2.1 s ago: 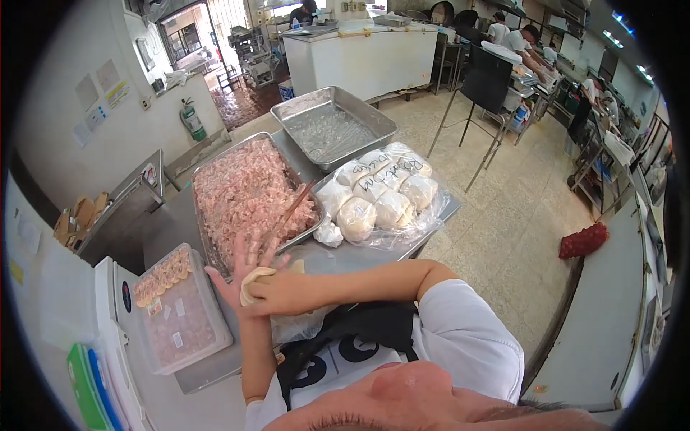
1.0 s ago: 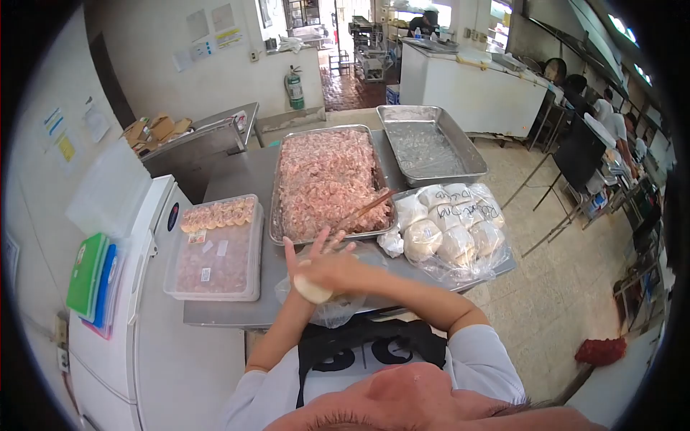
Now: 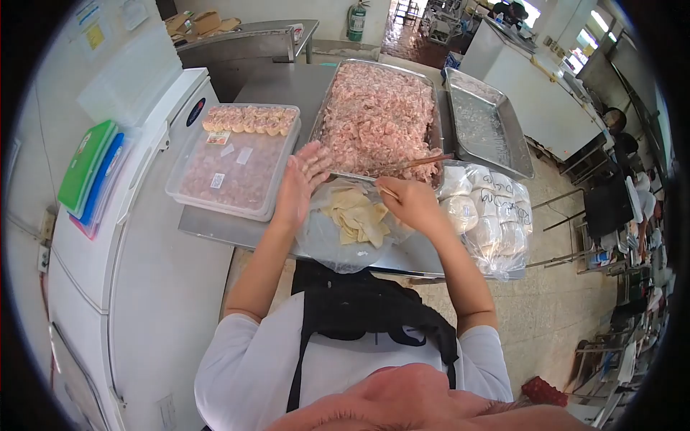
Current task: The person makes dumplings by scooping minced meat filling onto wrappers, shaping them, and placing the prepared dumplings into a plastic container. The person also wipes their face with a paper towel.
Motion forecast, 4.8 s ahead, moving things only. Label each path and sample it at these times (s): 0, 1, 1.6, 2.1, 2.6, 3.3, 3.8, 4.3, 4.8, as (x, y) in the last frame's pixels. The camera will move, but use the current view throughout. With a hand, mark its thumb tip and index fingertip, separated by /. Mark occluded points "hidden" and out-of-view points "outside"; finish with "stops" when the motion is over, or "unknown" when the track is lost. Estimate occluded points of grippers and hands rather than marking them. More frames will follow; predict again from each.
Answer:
wooden spatula: (414, 164) (414, 164) (414, 164) (414, 164) (414, 164) (414, 164) (404, 164) (397, 138) (389, 133)
small stack of dumpling wrappers: (387, 193) (377, 203) (377, 203) (377, 203) (370, 197) hidden hidden hidden hidden
round dumpling wrapper: hidden hidden hidden hidden hidden hidden hidden (360, 192) (345, 187)
left hand: (289, 152)/(316, 141) (326, 201)/(323, 195) (326, 191)/(329, 175) (344, 200)/(340, 200) (362, 212)/(360, 206) (391, 190)/(391, 186) (361, 213)/(361, 207) (360, 179)/(360, 179) (342, 174)/(348, 173)
right hand: (385, 191)/(380, 180) (393, 195)/(384, 186) (377, 209)/(377, 195) (394, 214)/(393, 212) (406, 209)/(405, 202) (422, 169)/(418, 163) (436, 164)/(432, 155) (428, 143)/(425, 138) (412, 142)/(410, 136)

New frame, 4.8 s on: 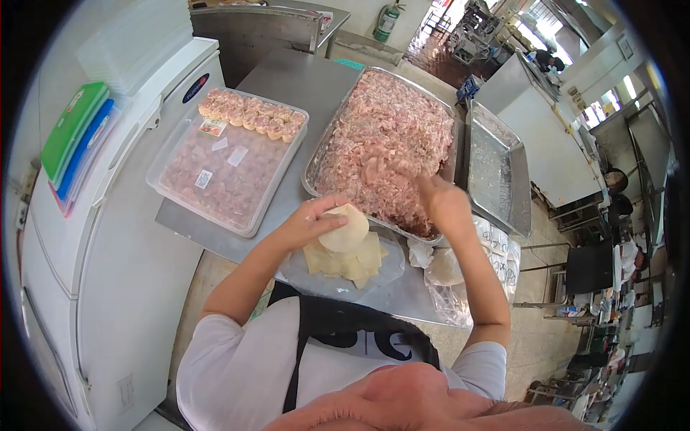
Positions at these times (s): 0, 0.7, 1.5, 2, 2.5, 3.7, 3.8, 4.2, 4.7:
wooden spatula: (403, 172) (418, 225) (402, 187) (394, 193) (396, 198) (404, 201) (416, 197) (413, 193) (419, 201)
round dumpling wrapper: (344, 228) (342, 247) (378, 172) (353, 166) (366, 181) (369, 180) (366, 178) (373, 171) (366, 182)
left hand: (343, 214)/(350, 212) (348, 227)/(361, 233) (348, 136)/(379, 136) (332, 125)/(360, 137) (381, 202)/(393, 170) (376, 204)/(374, 184) (376, 198)/(375, 174) (385, 188)/(378, 167) (382, 202)/(386, 169)
right hand: (426, 190)/(425, 182) (425, 221)/(437, 224) (413, 202)/(407, 197) (410, 200)/(410, 184) (427, 224)/(424, 211) (430, 220)/(433, 207) (447, 219)/(449, 204) (439, 217)/(442, 202) (447, 220)/(446, 206)

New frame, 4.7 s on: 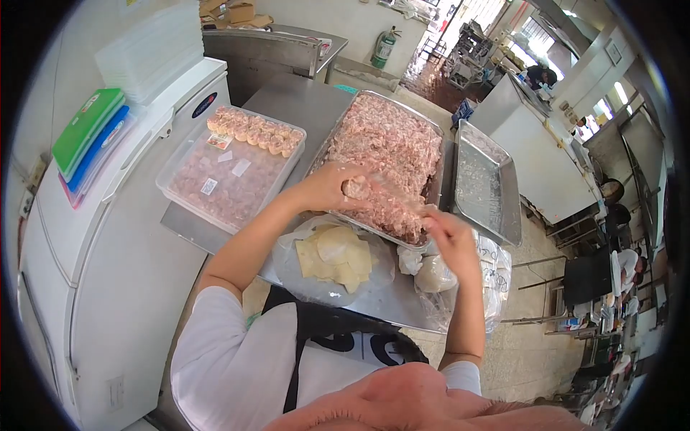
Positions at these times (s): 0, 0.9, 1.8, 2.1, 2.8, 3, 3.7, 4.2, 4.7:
wooden spatula: (401, 201) (414, 186) (424, 182) (414, 178) (354, 197) (332, 209) (353, 211) (355, 206) (345, 211)
round dumpling wrapper: (355, 187) (260, 156) (282, 155) stops
left hand: (368, 202)/(371, 174) (271, 167)/(267, 150) (285, 158)/(291, 129) (269, 153)/(282, 126) (341, 257)/(345, 243) (341, 248)/(343, 242) (336, 248)/(337, 242) (335, 260)/(339, 250) (343, 246)/(342, 240)
right hand: (427, 218)/(427, 207) (417, 210)/(407, 205) (424, 212)/(414, 206) (415, 210)/(408, 203) (358, 190)/(359, 188) (350, 209)/(360, 211) (376, 212)/(379, 213) (361, 196)/(370, 201) (359, 201)/(370, 206)

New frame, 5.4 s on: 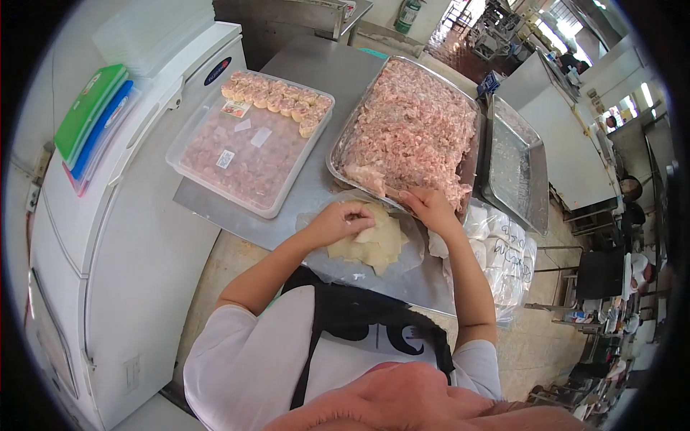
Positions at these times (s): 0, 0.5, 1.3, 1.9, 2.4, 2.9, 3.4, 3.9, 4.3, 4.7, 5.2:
wooden spatula: (388, 191) (439, 189) (411, 181) (424, 183) (420, 198) (441, 186) (426, 186) (422, 187) (416, 183) (451, 178) (448, 170)
round dumpling wrapper: (364, 231) (411, 213) (392, 170) (379, 152) (362, 144) (396, 176) (394, 169) (393, 176) (391, 168) (297, 127) (292, 122)
left hand: (372, 224)/(370, 224) (414, 201)/(413, 200) (365, 134)/(400, 141) (354, 113)/(388, 126) (375, 157)/(377, 109) (399, 191)/(401, 175) (404, 190)/(403, 164) (398, 193)/(401, 172) (404, 189)/(405, 165) (309, 147)/(301, 123) (299, 131)/(292, 91)
right hand: (404, 192)/(406, 195) (442, 204)/(432, 207) (423, 194)/(413, 200) (429, 195)/(431, 182) (436, 202)/(436, 209) (469, 206)/(470, 194) (443, 203)/(444, 192) (443, 203)/(444, 190) (443, 205)/(445, 191) (450, 197)/(442, 193) (459, 197)/(449, 194)

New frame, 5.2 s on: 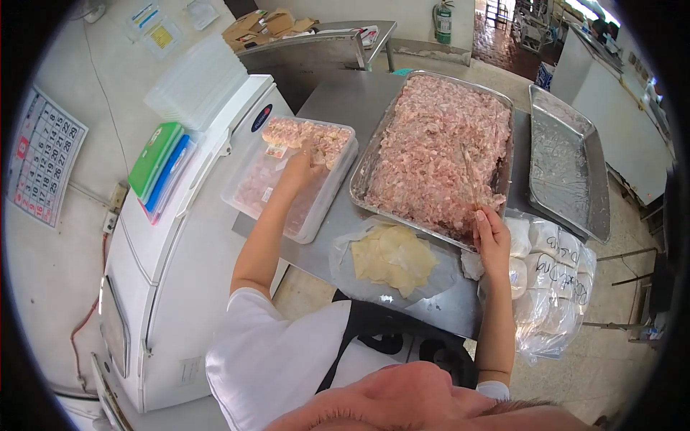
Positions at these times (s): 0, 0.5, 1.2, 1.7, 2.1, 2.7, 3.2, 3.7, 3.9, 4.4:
wooden spatula: (471, 181) (476, 189) (457, 229) stops
white paper towel: (471, 264) (471, 264) (470, 260) (482, 282) (370, 421) outside (369, 422) (395, 405) (388, 415) (394, 391)
left hand: (323, 165)/(311, 130) (357, 200)/(362, 180) (407, 248)/(410, 244) (406, 246)/(405, 242) (408, 247)/(408, 243) (403, 248)/(403, 243) (406, 245)/(406, 241) (401, 238)/(401, 235) (405, 240)/(406, 237) (404, 234)/(405, 233)
right hand: (478, 210)/(470, 208) (476, 211)/(472, 204) (467, 271)/(473, 268) (505, 293)/(503, 285) outside outside outside outside/(367, 422) outside/(359, 418) outside/(391, 403)

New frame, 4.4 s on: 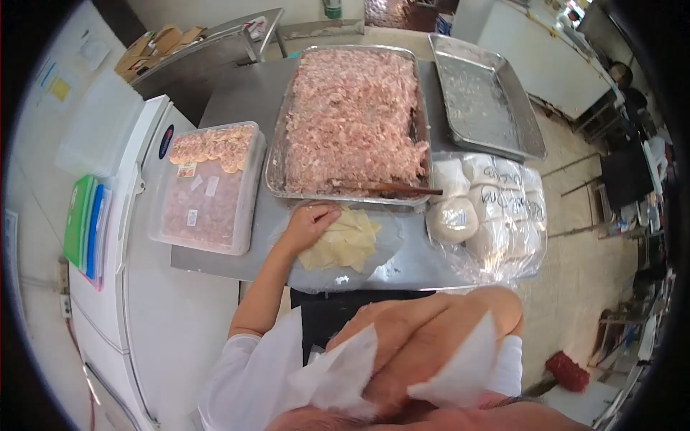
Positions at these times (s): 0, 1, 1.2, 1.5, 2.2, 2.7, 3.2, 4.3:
white paper towel: (388, 375) (405, 374) outside (364, 407) (420, 395) (374, 429) outside outside
round dumpling wrapper: hidden hidden hidden hidden (351, 159) (358, 138) (357, 129) (314, 150)
left hand: (336, 210)/(336, 209) (340, 219)/(341, 214) (338, 218)/(339, 215) (340, 217)/(341, 213) (336, 164)/(348, 146) (352, 125)/(364, 114) (346, 103)/(352, 106) (298, 137)/(306, 132)
right hand: (467, 417)/(389, 399) (429, 425)/(391, 411) outside outside outside outside outside outside

